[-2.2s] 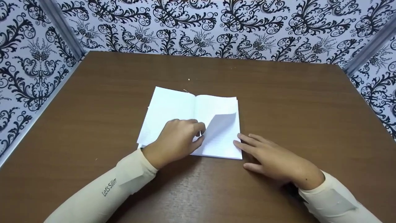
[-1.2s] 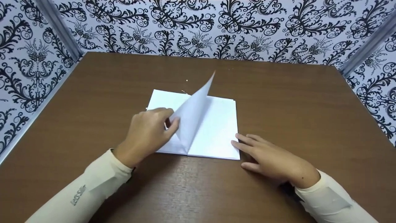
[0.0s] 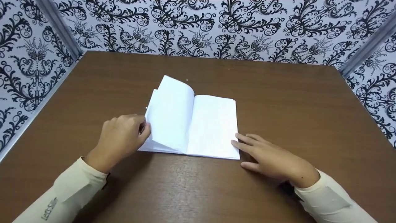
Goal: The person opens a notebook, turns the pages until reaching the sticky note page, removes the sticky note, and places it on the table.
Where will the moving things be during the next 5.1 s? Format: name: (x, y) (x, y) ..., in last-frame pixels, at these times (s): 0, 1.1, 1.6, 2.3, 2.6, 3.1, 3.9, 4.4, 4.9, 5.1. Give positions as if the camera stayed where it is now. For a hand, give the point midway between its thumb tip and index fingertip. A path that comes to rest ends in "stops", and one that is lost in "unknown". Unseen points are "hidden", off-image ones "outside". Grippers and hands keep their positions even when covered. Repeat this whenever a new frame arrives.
left hand: (142, 132) (139, 139) (142, 142) (138, 143) (146, 132) (176, 126) (208, 147) (206, 146) stops

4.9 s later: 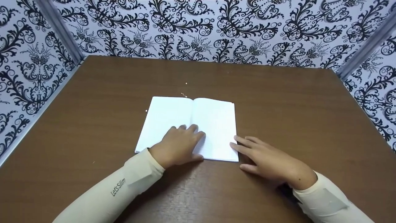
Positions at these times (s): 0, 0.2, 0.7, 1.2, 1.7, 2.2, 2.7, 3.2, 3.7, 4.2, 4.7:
left hand: (204, 148) (204, 149) (204, 149) (203, 148) (203, 147) (204, 141) (205, 135) (197, 128) (189, 120) (170, 122) (152, 126)

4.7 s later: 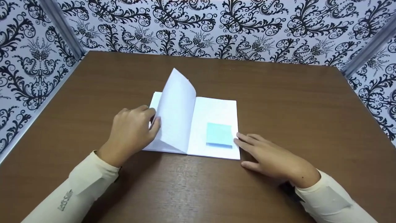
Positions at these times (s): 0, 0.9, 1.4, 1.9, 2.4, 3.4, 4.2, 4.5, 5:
left hand: (153, 123) (144, 130) (142, 133) (143, 136) (143, 138) (145, 138) (163, 123) (178, 123) (193, 127)

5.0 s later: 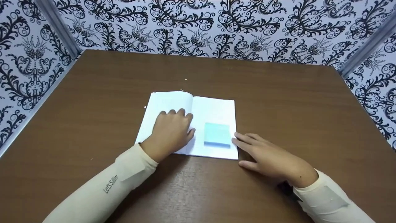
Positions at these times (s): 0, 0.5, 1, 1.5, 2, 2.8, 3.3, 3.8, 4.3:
blue sticky note: (217, 134) (217, 134) (217, 134) (217, 134) (213, 133) (215, 128) (219, 123) (223, 120) (224, 117)
left hand: (191, 127) (195, 135) (195, 138) stops
right hand: (236, 152) (237, 149) (227, 133) (206, 136) (212, 142) (219, 128) (225, 122) (229, 118) (232, 115)

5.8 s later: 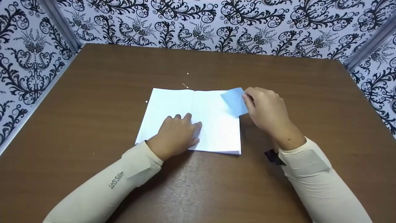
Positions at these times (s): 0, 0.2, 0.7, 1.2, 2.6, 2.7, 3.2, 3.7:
blue sticky note: (236, 102) (240, 98) (249, 94) (253, 105) (258, 125) (256, 124) (256, 123) (253, 123)
right hand: (244, 98) (247, 95) (256, 95) (260, 105) (259, 138) (257, 137) (256, 130) (250, 124)

